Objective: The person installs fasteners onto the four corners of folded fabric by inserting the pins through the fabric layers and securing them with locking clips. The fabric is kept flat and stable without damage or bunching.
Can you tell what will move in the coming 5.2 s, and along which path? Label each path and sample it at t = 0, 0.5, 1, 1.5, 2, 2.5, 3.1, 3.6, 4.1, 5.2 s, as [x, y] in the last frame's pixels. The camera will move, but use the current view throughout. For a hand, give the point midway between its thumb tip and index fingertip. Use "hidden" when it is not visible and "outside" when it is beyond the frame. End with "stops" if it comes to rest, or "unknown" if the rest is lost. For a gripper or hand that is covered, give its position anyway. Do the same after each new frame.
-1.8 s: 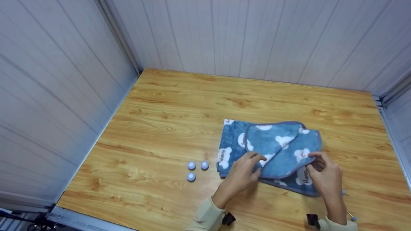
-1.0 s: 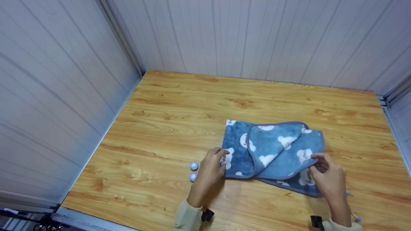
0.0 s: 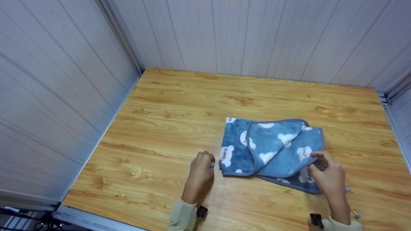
round pale blue locking clip: [212, 164] [221, 161] [235, 155] [244, 153] [252, 151] [263, 151] [277, 151] [288, 153] [293, 155] hidden
left hand: [208, 163] [221, 160] [237, 155] [246, 152] [254, 151] [265, 151] [278, 150] [288, 152] [293, 154] [295, 162]

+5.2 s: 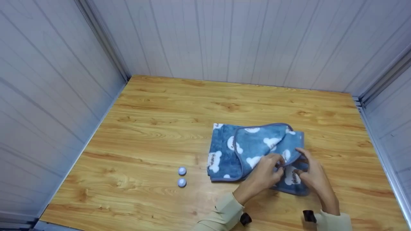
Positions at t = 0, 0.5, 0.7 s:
left hand: [280, 165] [261, 148] [255, 144]
right hand: [294, 158] [281, 138] [275, 134]

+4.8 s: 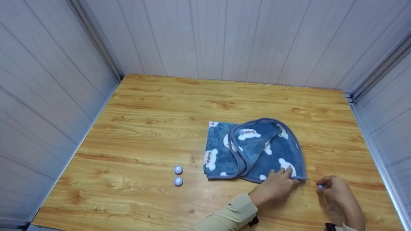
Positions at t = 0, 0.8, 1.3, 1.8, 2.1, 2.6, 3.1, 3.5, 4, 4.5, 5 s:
blue-headed fastener pin: [320, 187] [321, 186] [319, 184] [318, 181] [315, 177] [304, 167] [295, 161] hidden hidden hidden hidden
left hand: [291, 185] [291, 179] [287, 173] [285, 169] [284, 165] [283, 161] [284, 158] [286, 160] [288, 167] [268, 165] [250, 161]
right hand: [316, 187] [317, 184] [315, 180] [313, 178] [311, 174] [300, 164] [293, 158] [291, 153] [289, 156] [289, 159] [289, 161]

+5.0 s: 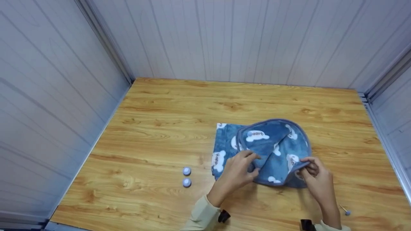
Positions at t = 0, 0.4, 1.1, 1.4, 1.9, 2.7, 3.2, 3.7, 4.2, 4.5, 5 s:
round pale blue locking clip: [187, 171] [187, 171] [187, 171] [187, 171] [187, 171] [187, 169] [193, 161] [213, 158] [235, 157] [250, 157] [266, 157]
left hand: [257, 162] [245, 162] [221, 162] [212, 162] [196, 161] [188, 167] [195, 159] [213, 156] [235, 157] [251, 156] [267, 157]

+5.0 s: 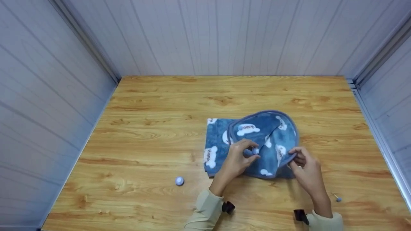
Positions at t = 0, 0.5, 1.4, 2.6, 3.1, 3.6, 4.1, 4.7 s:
round pale blue locking clip: [256, 151] [268, 152] [275, 156] hidden hidden hidden hidden hidden
left hand: [258, 150] [271, 152] [277, 155] [257, 148] [234, 131] [231, 132] [244, 136] [280, 156]
right hand: [287, 156] [285, 155] [286, 157] [288, 130] [264, 121] [259, 123] [266, 128] [292, 145]

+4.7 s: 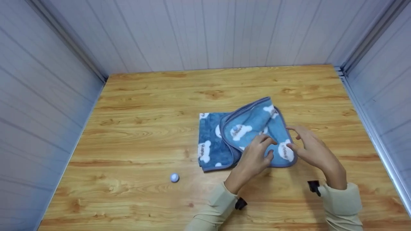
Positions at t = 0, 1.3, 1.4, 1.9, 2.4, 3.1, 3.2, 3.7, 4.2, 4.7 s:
left hand: [272, 147] [287, 171] [286, 171] [282, 155] [279, 150] [277, 140] [277, 139] [273, 136] [275, 139] [275, 148]
right hand: [284, 135] [324, 179] [324, 180] [322, 184] [319, 182] [302, 155] [299, 150] [286, 137] [280, 130] [282, 138]

